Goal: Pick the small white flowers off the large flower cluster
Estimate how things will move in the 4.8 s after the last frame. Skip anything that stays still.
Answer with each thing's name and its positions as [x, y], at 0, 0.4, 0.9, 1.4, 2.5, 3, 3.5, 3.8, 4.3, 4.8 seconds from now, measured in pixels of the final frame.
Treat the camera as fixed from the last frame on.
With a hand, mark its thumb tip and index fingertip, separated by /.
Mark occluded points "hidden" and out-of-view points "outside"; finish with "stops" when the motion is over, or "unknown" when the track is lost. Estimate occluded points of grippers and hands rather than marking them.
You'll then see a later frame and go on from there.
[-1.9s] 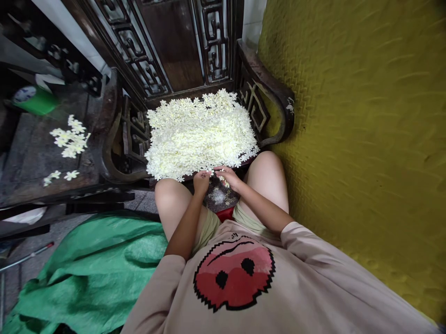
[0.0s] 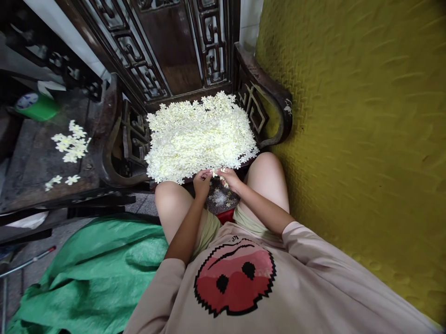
left hand: [211, 172]/[211, 171] [209, 171]/[209, 171] [212, 172]/[211, 172] [212, 172]/[212, 174] [192, 168]/[195, 171] [211, 171]/[210, 171] stops

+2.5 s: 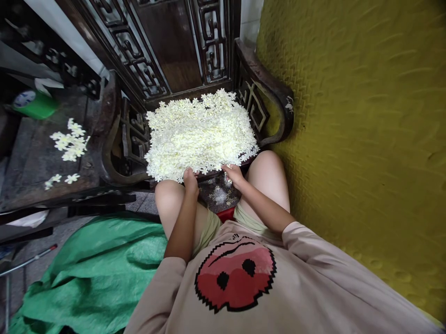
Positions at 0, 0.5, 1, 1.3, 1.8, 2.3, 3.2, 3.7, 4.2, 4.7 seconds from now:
left hand: [193, 166]/[195, 170] [211, 169]/[210, 170] [215, 172]/[213, 171] [215, 172]/[213, 170] [213, 172]/[211, 169] [213, 170]/[211, 170] [213, 171]/[211, 175] stops
right hand: [220, 165]/[223, 170] [214, 172]/[216, 174] stops

